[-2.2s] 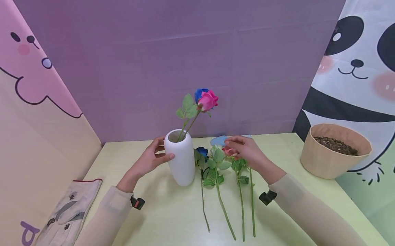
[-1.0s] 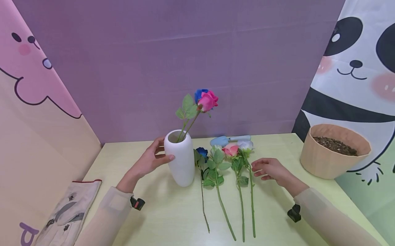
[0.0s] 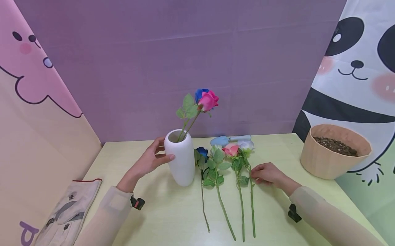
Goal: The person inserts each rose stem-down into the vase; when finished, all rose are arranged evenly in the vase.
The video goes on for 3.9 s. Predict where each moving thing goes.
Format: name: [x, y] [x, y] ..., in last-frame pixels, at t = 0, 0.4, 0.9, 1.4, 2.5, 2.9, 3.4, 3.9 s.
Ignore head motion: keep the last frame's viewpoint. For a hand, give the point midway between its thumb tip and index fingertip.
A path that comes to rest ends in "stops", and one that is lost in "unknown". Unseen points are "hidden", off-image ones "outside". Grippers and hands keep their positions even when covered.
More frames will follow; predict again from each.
white rose: [251, 175] [252, 175] [254, 173] [257, 164] [248, 136] [243, 126] [241, 118] [243, 112]
right hand: [256, 173] [256, 172] [260, 167] [263, 155] [255, 131] [250, 124] [249, 116] [248, 111]

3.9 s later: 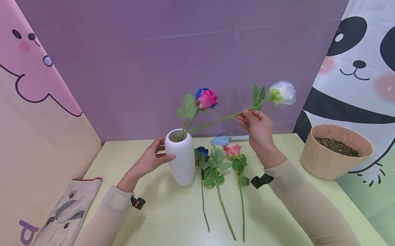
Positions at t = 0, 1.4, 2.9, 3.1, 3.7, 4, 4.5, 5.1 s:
white rose: [244, 112] [227, 111] [207, 110] [202, 112] [191, 116] [190, 116] [184, 116] [179, 116]
right hand: [249, 111] [232, 111] [211, 112] [207, 114] [197, 121] [196, 122] [193, 122] [190, 125]

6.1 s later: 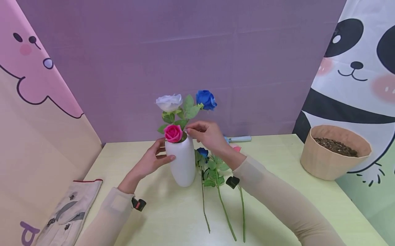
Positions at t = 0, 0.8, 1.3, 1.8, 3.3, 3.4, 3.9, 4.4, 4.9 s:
right hand: [194, 130] [215, 132] [226, 142] [235, 153] [247, 181] stops

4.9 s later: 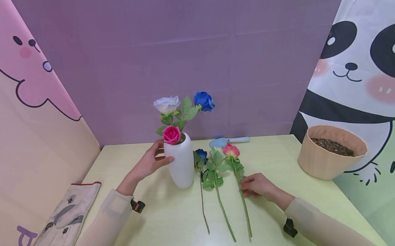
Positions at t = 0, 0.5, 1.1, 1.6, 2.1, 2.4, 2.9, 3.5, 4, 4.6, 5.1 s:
coral pink rose: [239, 184] [238, 181] [239, 172] [237, 165] [235, 158] [234, 153] [232, 145] [230, 135] [230, 123] [228, 113] [227, 109]
right hand: [246, 184] [243, 181] [244, 170] [244, 163] [242, 155] [242, 151] [240, 144] [238, 132] [238, 121] [237, 110] [233, 108]

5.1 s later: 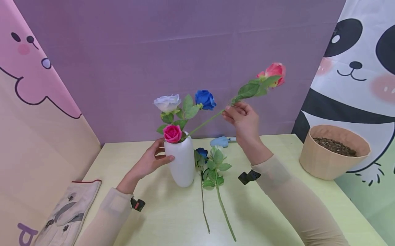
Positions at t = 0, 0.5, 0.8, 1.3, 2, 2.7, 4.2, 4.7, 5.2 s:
coral pink rose: [228, 108] [216, 111] [209, 114] [204, 113] [194, 114] [186, 117] [186, 120] stops
right hand: [235, 107] [221, 112] [214, 116] [206, 119] [200, 122] [194, 126] [208, 140] [215, 151] [219, 163]

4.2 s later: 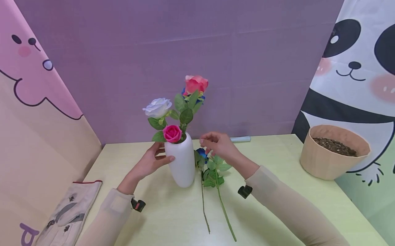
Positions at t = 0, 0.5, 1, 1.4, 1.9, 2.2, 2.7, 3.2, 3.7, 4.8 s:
pale green rose: [218, 186] [218, 186] [218, 186] [218, 186] [218, 186] [217, 186] [216, 186] [216, 185] [218, 184] [222, 166]
right hand: [208, 140] [215, 151] [219, 163] [223, 172] [226, 181] [225, 183] [222, 185] [223, 183] [223, 181] [230, 156]

